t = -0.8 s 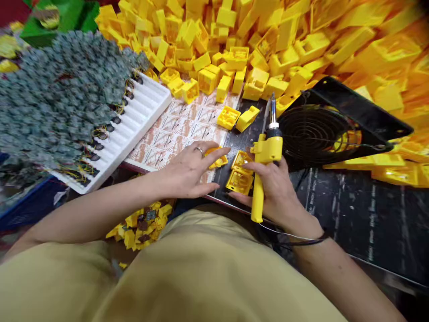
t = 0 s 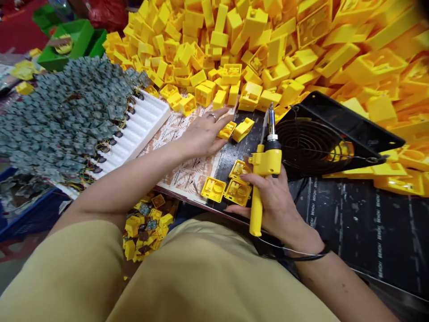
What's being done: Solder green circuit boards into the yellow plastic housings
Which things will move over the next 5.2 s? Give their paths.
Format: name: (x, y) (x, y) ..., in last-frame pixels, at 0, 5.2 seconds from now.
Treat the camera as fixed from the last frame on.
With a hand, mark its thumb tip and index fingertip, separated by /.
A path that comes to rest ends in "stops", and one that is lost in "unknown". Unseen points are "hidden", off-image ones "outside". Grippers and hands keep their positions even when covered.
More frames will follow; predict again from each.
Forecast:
yellow plastic housing: (227, 131) (222, 173)
left hand: (223, 142)/(230, 124) (75, 156)/(64, 146)

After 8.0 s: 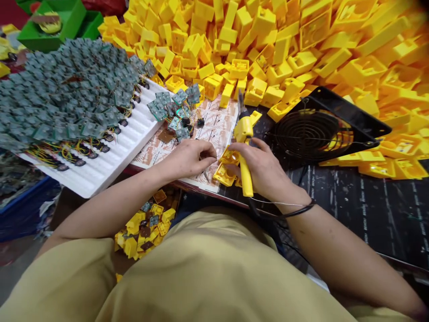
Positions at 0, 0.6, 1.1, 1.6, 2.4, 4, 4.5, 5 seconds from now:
yellow soldering gun: (244, 132) (266, 157) (292, 186) (279, 187) hidden (303, 178) (310, 168) (319, 157)
wired circuit board with brown back: (231, 168) hidden hidden hidden hidden hidden (209, 165) (209, 165)
left hand: (211, 160)/(213, 162) (220, 165)/(220, 167) (221, 165)/(220, 167) (221, 165)/(219, 167) (221, 163)/(220, 166) (222, 160)/(223, 161) (204, 102)/(207, 92) (190, 2)/(190, 16)

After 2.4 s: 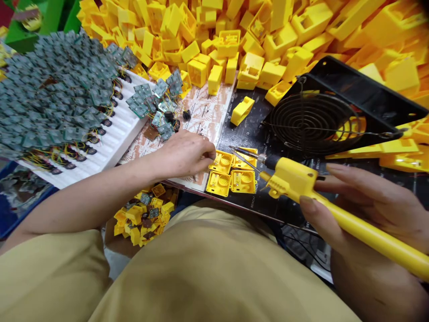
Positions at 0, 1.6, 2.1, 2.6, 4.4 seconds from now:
yellow soldering gun: hidden (290, 179) (297, 169) (306, 157) (277, 209)
wired circuit board with brown back: hidden hidden hidden (160, 14) (190, 133)
left hand: (206, 160)/(207, 163) (209, 156)/(211, 157) (185, 93)/(188, 80) outside (206, 171)/(204, 173)

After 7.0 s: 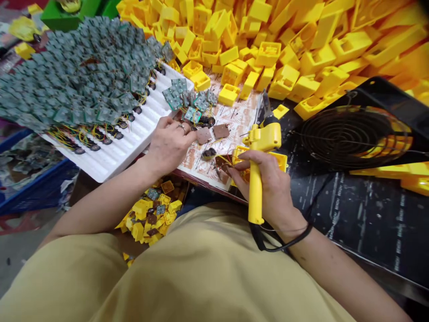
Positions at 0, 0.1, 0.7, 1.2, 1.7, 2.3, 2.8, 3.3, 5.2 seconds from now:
yellow soldering gun: (263, 140) (261, 142) (365, 180) (317, 224) (300, 218) (331, 219) (365, 170) (303, 130) hidden
left hand: (189, 138)/(192, 144) (201, 145)/(205, 142) (232, 171)/(230, 176) (233, 179)/(227, 183) (234, 180)/(226, 182) (234, 180)/(225, 182) (234, 179)/(227, 178) (226, 131)/(217, 128) (261, 153)/(254, 156)
right hand: (235, 168)/(241, 159) (232, 167)/(235, 161) (298, 203)/(308, 193) (325, 242)/(337, 223) (314, 241)/(322, 238) (331, 239)/(339, 233) (320, 202)/(327, 181) (273, 168)/(273, 154) unknown

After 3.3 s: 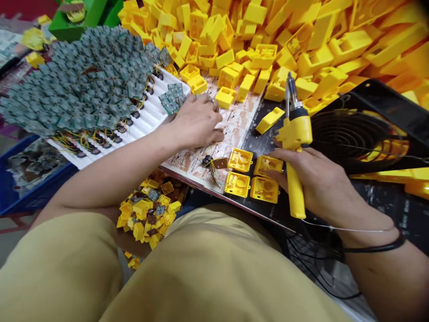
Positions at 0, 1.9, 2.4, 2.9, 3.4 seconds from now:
yellow soldering gun: (295, 134) hidden (319, 195) (338, 201) (331, 210)
left hand: (221, 135)/(213, 132) (255, 157)/(249, 159) (257, 157)/(248, 159) (256, 156)/(248, 159) (254, 161)/(246, 165)

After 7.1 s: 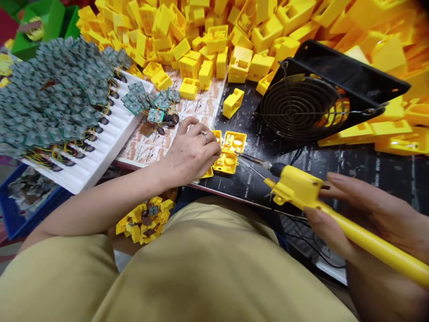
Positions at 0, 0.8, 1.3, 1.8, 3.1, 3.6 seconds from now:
yellow soldering gun: (298, 188) (283, 185) (282, 185) (292, 186) (254, 138) hidden
left hand: (218, 151)/(211, 154) (220, 151)/(214, 154) (219, 153)/(212, 154) (212, 155)/(212, 158) (217, 161)/(217, 166) (216, 160)/(211, 164)
right hand: (299, 204)/(322, 176) (283, 203)/(289, 205) (290, 204)/(289, 196) (288, 205)/(317, 176) (220, 171)/(228, 155) unknown

